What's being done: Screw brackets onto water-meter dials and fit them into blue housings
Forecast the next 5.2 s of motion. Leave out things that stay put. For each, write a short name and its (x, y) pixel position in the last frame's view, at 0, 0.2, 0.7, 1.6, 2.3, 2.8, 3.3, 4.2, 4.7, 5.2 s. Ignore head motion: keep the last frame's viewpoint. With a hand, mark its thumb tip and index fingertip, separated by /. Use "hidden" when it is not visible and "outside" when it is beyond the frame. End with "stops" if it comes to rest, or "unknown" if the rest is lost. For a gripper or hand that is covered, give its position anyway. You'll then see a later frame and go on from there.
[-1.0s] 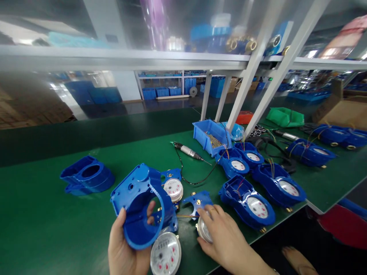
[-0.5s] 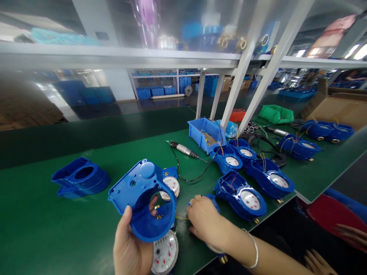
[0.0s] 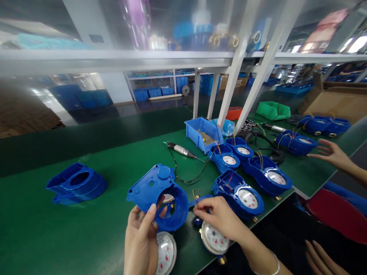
blue plastic meter housing: (159, 197) (169, 200) (171, 195) (179, 196) (178, 198) (179, 197) (188, 201) (209, 213) (208, 215) (202, 206)
water-meter dial with blue bracket and wires: (214, 235) (216, 234) (222, 227) (226, 240) (226, 243) (228, 245) (230, 240) (227, 229) stops
left hand: (157, 204)/(148, 200) (170, 204)/(157, 200) (173, 199)/(156, 196) (186, 204)/(165, 194) (182, 203)/(165, 196) (184, 205)/(166, 199) (204, 223)/(176, 206) (208, 238)/(209, 221) (202, 198)/(211, 189) unknown
right hand: (194, 211)/(196, 219) (195, 208)/(195, 215) (200, 207)/(195, 195) (187, 201)/(188, 206) (190, 203)/(190, 207) (191, 200)/(190, 205) (202, 207)/(202, 217) unknown

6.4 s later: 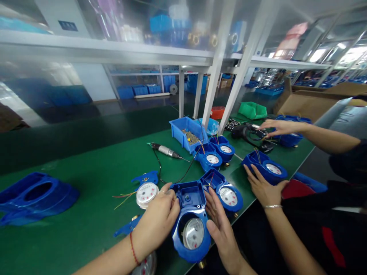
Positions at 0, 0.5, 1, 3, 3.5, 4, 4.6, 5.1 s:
blue plastic meter housing: (190, 220) (189, 221) (192, 224) (188, 205) (194, 225) (192, 228) (195, 227) (197, 230)
water-meter dial with blue bracket and wires: (193, 232) (193, 232) (197, 229) hidden (205, 232) (198, 232) (200, 228) (201, 226)
left hand: (176, 197)/(175, 209) (171, 197)/(170, 200) (174, 199)/(176, 201) unknown
right hand: (207, 217)/(210, 192) (200, 213)/(198, 197) (205, 217)/(202, 204) (261, 158)/(247, 160) (203, 212)/(198, 202) (202, 213)/(199, 203) (204, 206)/(203, 203) (205, 212)/(205, 208)

